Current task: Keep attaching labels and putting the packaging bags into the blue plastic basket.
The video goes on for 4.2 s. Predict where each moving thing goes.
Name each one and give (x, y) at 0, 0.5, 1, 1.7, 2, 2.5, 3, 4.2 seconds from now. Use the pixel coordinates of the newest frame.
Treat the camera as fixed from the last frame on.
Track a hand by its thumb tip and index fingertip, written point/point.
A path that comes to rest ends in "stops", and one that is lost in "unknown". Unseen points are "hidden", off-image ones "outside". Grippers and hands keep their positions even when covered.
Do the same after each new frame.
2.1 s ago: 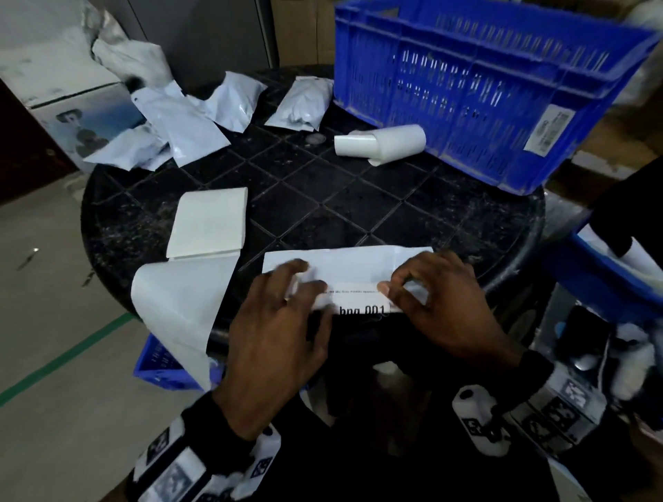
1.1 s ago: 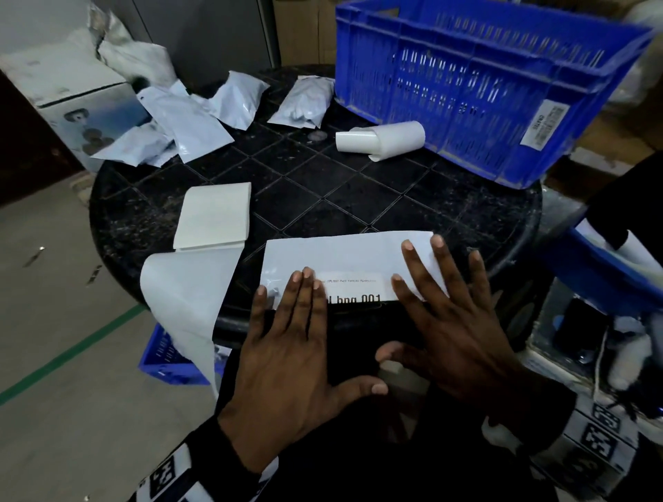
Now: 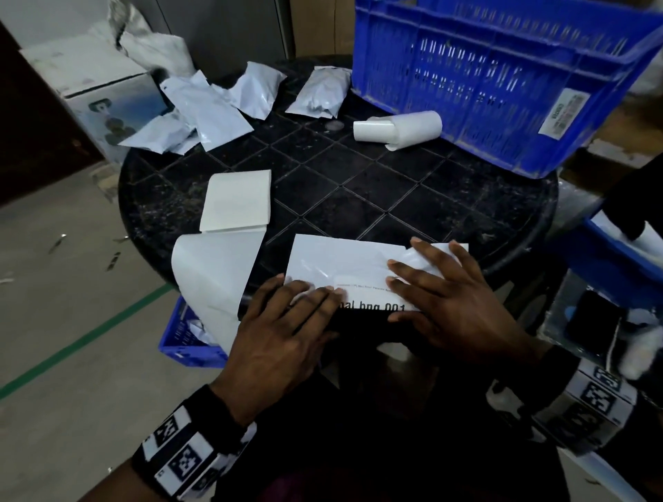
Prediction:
white packaging bag: (371, 273) (383, 246) (383, 254) (391, 257) (367, 261) (395, 69) (447, 27) (470, 36)
left hand: (329, 327)/(333, 292) (335, 210)/(336, 215) (395, 312)/(370, 236) (385, 317)/(356, 238) (377, 236)/(363, 209) (389, 49)/(381, 57) outside (415, 6)/(396, 3)
right hand: (394, 313)/(393, 281) (427, 217)/(423, 220) (389, 226)/(392, 191) (411, 300)/(415, 259) (402, 260)/(406, 231) (460, 53)/(488, 36) outside (497, 38)/(506, 35)

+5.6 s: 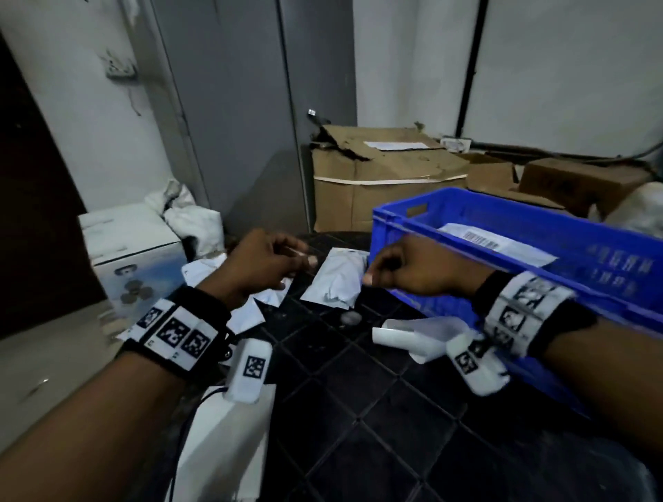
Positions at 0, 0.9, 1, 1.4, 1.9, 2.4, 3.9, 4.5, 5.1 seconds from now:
white packaging bag: (338, 276) (335, 270) (332, 267) (381, 477) outside outside outside stops
folded strip of label paper: (226, 450) (226, 450) (226, 450) (226, 450) (226, 450) (226, 450) (269, 421) (261, 415) (255, 434)
left hand: (314, 262)/(306, 257) (266, 293)/(254, 288) (273, 289)/(262, 280) (331, 385)/(328, 364) outside/(394, 497) outside/(394, 501) (248, 332)/(259, 327) (236, 423)/(247, 396) outside/(192, 491)
right hand: (363, 279)/(372, 282) (341, 268)/(353, 251) (338, 279)/(344, 249) (419, 480)/(389, 437) outside outside outside/(269, 479) outside outside

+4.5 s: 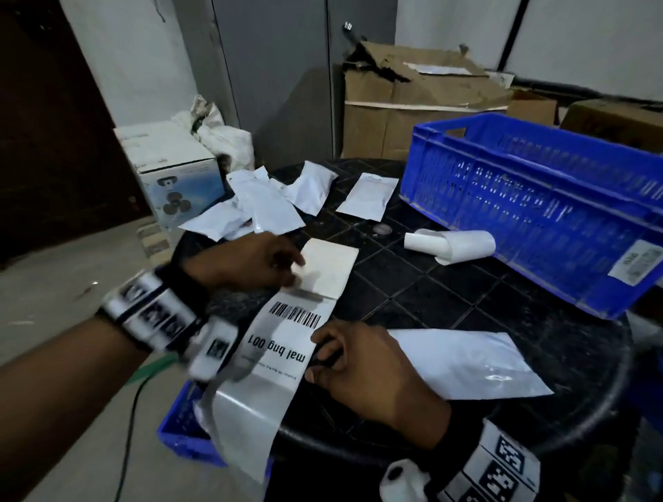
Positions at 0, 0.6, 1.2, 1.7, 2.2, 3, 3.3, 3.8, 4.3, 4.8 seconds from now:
folded strip of label paper: (302, 300) (299, 314) (304, 321) (308, 319) (310, 324) (297, 327) (287, 339) (291, 337) (299, 340) (319, 335)
white barcode label: (283, 336) (293, 336) (300, 346) (311, 342) (312, 344) (284, 284) (292, 292) (273, 275) (332, 258) (396, 349)
left hand: (298, 282)/(304, 266) (270, 368)/(268, 323) (318, 393)/(312, 347) (325, 371)/(321, 357) (316, 363)/(321, 367) (285, 240)/(280, 246) (305, 253)/(303, 257) (279, 225)/(277, 224) (330, 209)/(326, 211) (478, 242)/(487, 242)
right hand: (305, 372)/(311, 341) (299, 399)/(329, 342) (316, 385)/(351, 322) (321, 378)/(360, 307) (320, 390)/(347, 312) (328, 433)/(318, 382) (273, 390)/(287, 345) (253, 460)/(284, 402) (340, 330)/(343, 335) (472, 271)/(413, 280)

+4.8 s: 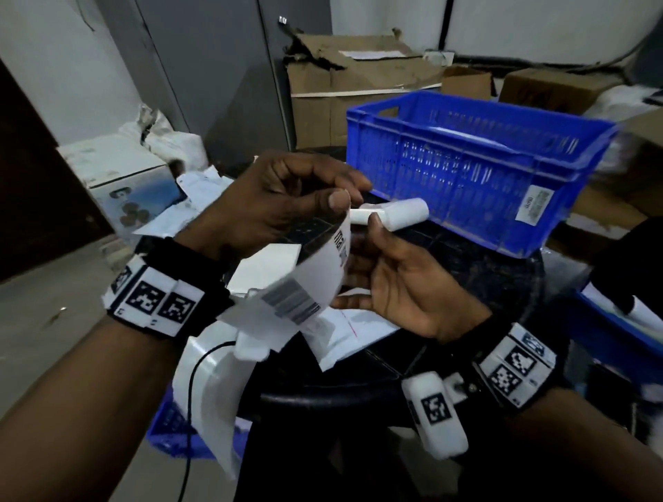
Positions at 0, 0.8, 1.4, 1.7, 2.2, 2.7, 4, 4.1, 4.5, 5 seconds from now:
white packaging bag: (357, 326) (357, 326) (357, 326) (357, 326) (379, 315) (382, 318) (380, 314) stops
white barcode label: (300, 288) (401, 264) (357, 265) (358, 293) (366, 301) (365, 294) (366, 290) stops
left hand: (350, 193)/(359, 192) (361, 242)/(370, 214) (348, 259)/(351, 244) (345, 285)/(346, 275) (356, 292)/(355, 283) (355, 281)/(349, 264) (361, 307)/(350, 267) (363, 307)/(351, 266) (363, 306)/(350, 264) (359, 302)/(345, 263)
right hand: (363, 221)/(328, 239) (413, 245)/(415, 221) (393, 235)/(397, 220) (390, 272)/(382, 278) (394, 302)/(397, 282) (396, 307)/(399, 283) (395, 307)/(402, 283) (394, 308)/(402, 283) (393, 317)/(405, 283) (392, 313)/(407, 286)

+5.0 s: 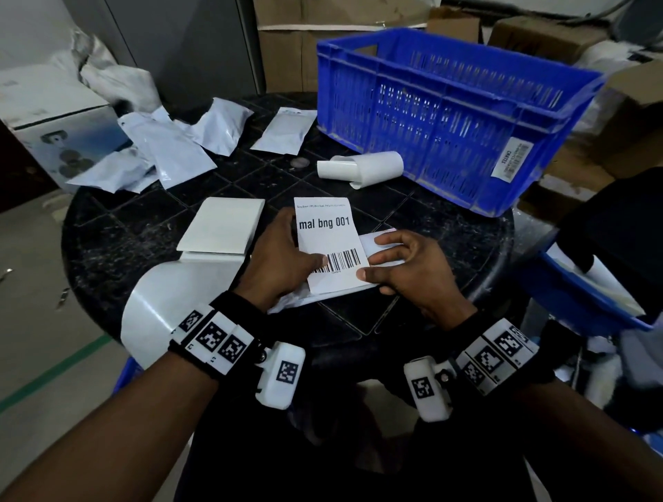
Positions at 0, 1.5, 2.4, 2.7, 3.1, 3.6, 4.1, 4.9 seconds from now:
white packaging bag: (340, 271) (357, 278) (368, 279) (364, 279) (365, 283) (368, 264) (368, 254) (372, 256)
white barcode label: (331, 246) (352, 263) (356, 269) (358, 269) (356, 271) (361, 247) (358, 234) (361, 234)
left hand: (324, 261)/(309, 219) (336, 284)/(333, 256) (340, 284)/(325, 264) (342, 281)/(316, 262) (326, 285)/(310, 246) (334, 234)/(309, 189) (333, 232)/(323, 179) (360, 243)/(358, 198)
right hand: (358, 273)/(375, 245) (389, 280)/(401, 271) (372, 304)/(392, 248) (404, 250)/(406, 233) (381, 246)/(373, 228) (401, 218)/(395, 183) (394, 217)/(401, 177) (385, 228)/(400, 159)

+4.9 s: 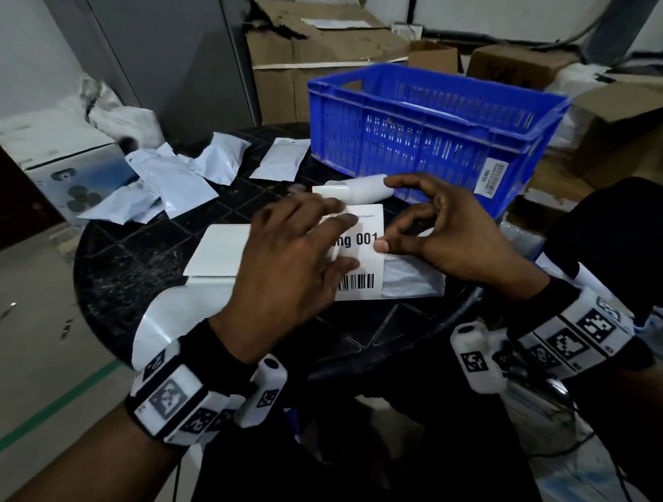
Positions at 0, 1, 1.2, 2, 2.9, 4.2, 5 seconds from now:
white packaging bag: (363, 271) (352, 283) (357, 296) (357, 317) (357, 319) (351, 276) (344, 311)
white barcode label: (354, 253) (354, 276) (350, 294) (358, 317) (360, 320) (352, 285) (358, 332)
left hand: (354, 260)/(349, 220) (356, 270)/(346, 254) (355, 268)/(324, 276) (361, 323)/(337, 273) (365, 344)/(330, 288) (325, 292)/(332, 280) (358, 408)/(334, 329)
right hand: (375, 245)/(385, 184) (359, 282)/(356, 239) (357, 262)/(359, 255) (362, 282)/(367, 278) (358, 360)/(377, 292) (381, 293)/(364, 277) (368, 386)/(383, 317)

